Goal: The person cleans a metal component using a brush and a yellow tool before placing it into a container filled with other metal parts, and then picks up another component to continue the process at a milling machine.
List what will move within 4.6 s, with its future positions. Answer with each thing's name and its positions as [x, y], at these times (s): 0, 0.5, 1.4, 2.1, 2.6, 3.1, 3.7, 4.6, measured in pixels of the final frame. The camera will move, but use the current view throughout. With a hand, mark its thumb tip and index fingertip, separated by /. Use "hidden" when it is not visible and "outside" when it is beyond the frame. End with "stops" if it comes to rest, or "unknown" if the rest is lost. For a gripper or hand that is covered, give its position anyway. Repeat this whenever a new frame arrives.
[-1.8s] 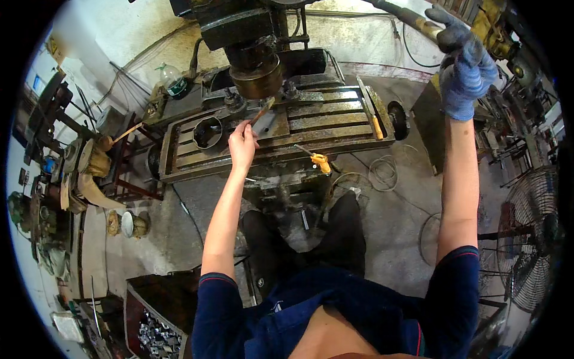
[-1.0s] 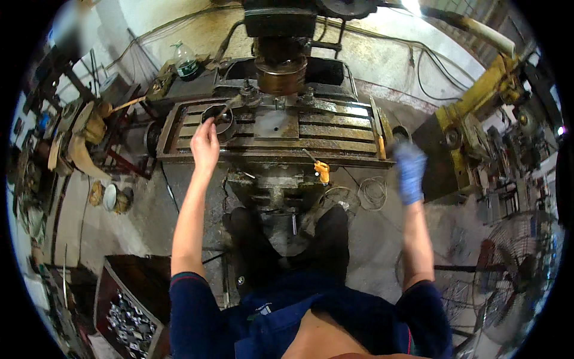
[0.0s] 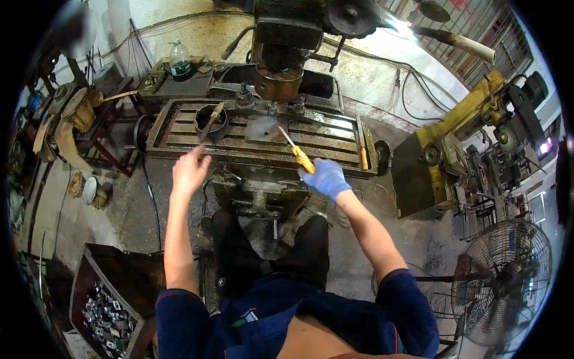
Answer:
yellow air blow gun: [302, 158] [292, 138] [281, 198] [273, 221] [281, 221] [280, 222] [319, 158] [308, 176]
small square metal component: hidden hidden hidden hidden [103, 292] [204, 194] [267, 118] [273, 109]
left hand: [208, 158]/[203, 148] [223, 191]/[220, 181] [237, 160]/[242, 155] [117, 302]/[111, 302] [108, 299]/[102, 293] [196, 195]/[199, 188] [266, 124]/[261, 118] [274, 116]/[271, 111]
right hand: [302, 173]/[316, 171] [293, 149]/[305, 148] [289, 209]/[297, 211] [281, 233]/[282, 228] [287, 236]/[294, 231] [284, 238]/[288, 229] [312, 169]/[313, 163] [356, 179]/[356, 177]

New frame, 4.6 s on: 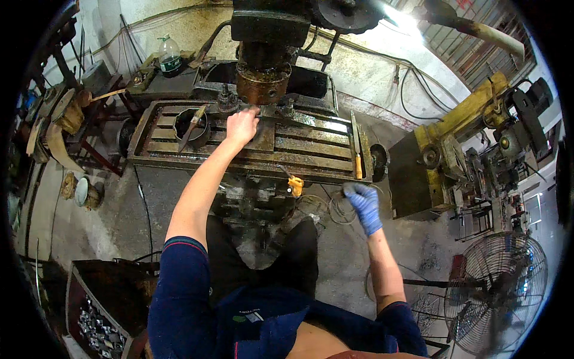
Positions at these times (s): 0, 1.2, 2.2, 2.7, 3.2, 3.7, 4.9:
long milling machine feed lever: [471, 27] [424, 93] [421, 103] [413, 109] [407, 109] [416, 109] [445, 79]
small square metal component: [257, 112] [253, 114] [247, 128] hidden hidden hidden hidden
small square metal component: hidden hidden hidden hidden hidden [98, 291] [238, 200]
left hand: [258, 119]/[255, 114] [253, 118]/[245, 117] [247, 130]/[247, 124] [194, 173]/[198, 158] [77, 284]/[70, 272] [105, 303]/[100, 297] [235, 189]/[236, 190]
right hand: [346, 190]/[346, 187] [468, 152]/[449, 144] [456, 154]/[435, 141] [439, 154]/[426, 131] [429, 147]/[413, 142] [428, 138]/[428, 129] [481, 99]/[471, 102]

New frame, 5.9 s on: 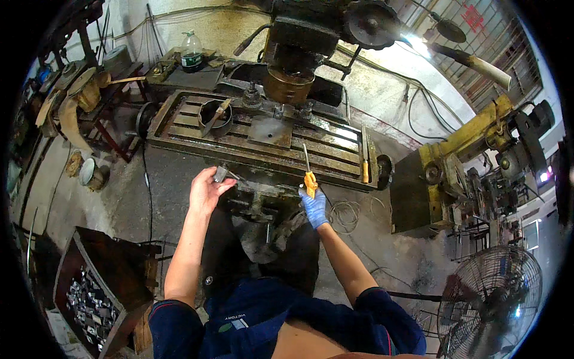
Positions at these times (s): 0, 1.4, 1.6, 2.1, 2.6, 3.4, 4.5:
yellow air blow gun: [310, 182] [312, 196] [327, 168] [307, 183] stops
long milling machine feed lever: [468, 60] [468, 60] [468, 60] [468, 60] [468, 60] [446, 99] [424, 115]
small square metal component: [220, 174] [265, 158] [277, 123] [271, 126] [280, 113] [275, 112] [234, 172]
left hand: [213, 169]/[217, 169] [266, 147]/[259, 153] [278, 129]/[269, 127] [267, 134]/[266, 129] [278, 119]/[274, 113] [275, 118]/[266, 117] [233, 172]/[235, 165]
right hand: [301, 188]/[304, 184] [310, 211]/[321, 210] [319, 181]/[320, 177] [307, 188]/[314, 188] [353, 211]/[354, 210] [491, 149]/[473, 130] [454, 164]/[432, 159]

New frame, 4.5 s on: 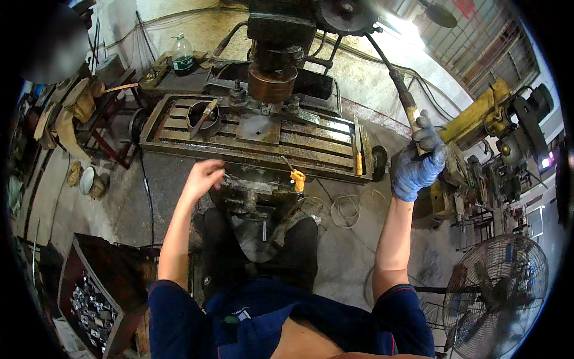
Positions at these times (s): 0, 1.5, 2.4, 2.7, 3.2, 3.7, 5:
yellow air blow gun: [298, 179] [298, 179] [298, 179] [298, 179] [301, 175] [288, 150] [295, 178]
long milling machine feed lever: [405, 97] [414, 107] [455, 69] [455, 44] stops
small square metal component: hidden hidden hidden hidden [155, 117] [208, 179] [259, 122]
left hand: [220, 172]/[222, 165] [85, 288]/[76, 276] [98, 287]/[94, 282] [74, 278]/[72, 272] [149, 130]/[146, 118] [213, 182]/[210, 179] [257, 127]/[258, 122]
right hand: [444, 148]/[420, 145] [454, 139]/[444, 110] [480, 104]/[491, 97] [338, 179]/[336, 174] [292, 181]/[294, 182] [290, 165]/[302, 156] [293, 181]/[301, 179]

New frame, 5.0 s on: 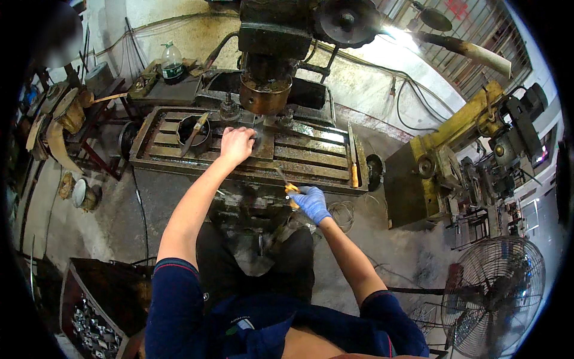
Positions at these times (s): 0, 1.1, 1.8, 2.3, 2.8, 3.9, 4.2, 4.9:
small wooden-handled brush: [195, 132] [195, 132] [195, 132] [195, 132] [195, 132] [236, 126] [245, 119] [251, 133]
long milling machine feed lever: [465, 48] [454, 75] [420, 106] [415, 106] [416, 109] [418, 111] [416, 110] [406, 116]
small square metal component: [254, 135] [259, 121] [258, 121] [256, 121] [254, 121] hidden hidden hidden
left hand: [252, 141]/[253, 135] [256, 127]/[252, 119] [257, 126]/[248, 122] [256, 127]/[249, 122] [255, 127]/[247, 124] [223, 131]/[225, 130] [237, 126]/[236, 123] [238, 138]/[238, 135]
right hand: [290, 195]/[298, 192] [512, 110]/[497, 85] [460, 155]/[446, 144] [455, 154]/[440, 142] [451, 154]/[438, 142] [453, 154]/[437, 144] [454, 155]/[438, 147] [439, 165]/[420, 161]

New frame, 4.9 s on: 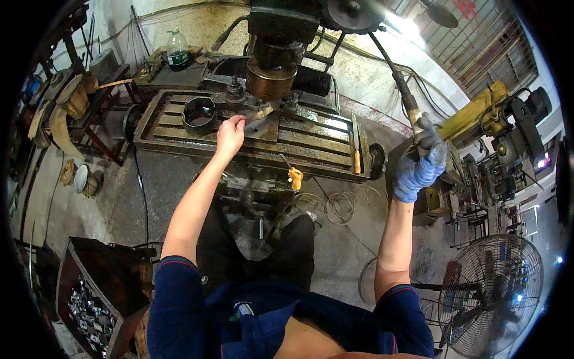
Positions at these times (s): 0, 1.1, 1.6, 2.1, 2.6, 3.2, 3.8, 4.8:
small wooden-handled brush: [256, 116] [253, 115] [262, 113] [250, 109] [195, 102] [196, 113] stops
yellow air blow gun: [295, 177] [295, 177] [295, 177] [295, 177] [295, 177] [319, 165] [282, 134] [276, 209]
long milling machine feed lever: [408, 100] [423, 106] [434, 86] [458, 58] [470, 42] stops
left hand: [242, 120]/[242, 118] [239, 126]/[241, 120] [247, 123]/[247, 116] [240, 118]/[240, 113] [189, 117]/[188, 108] [183, 138]/[178, 130] [195, 171]/[190, 159] [168, 218]/[179, 192]
right hand: [440, 149]/[421, 145] [437, 149]/[419, 139] [464, 130]/[444, 129] [489, 82]/[486, 75] [324, 177]/[324, 173] [302, 179]/[309, 164] [285, 149]/[296, 149] [282, 229]/[284, 216]

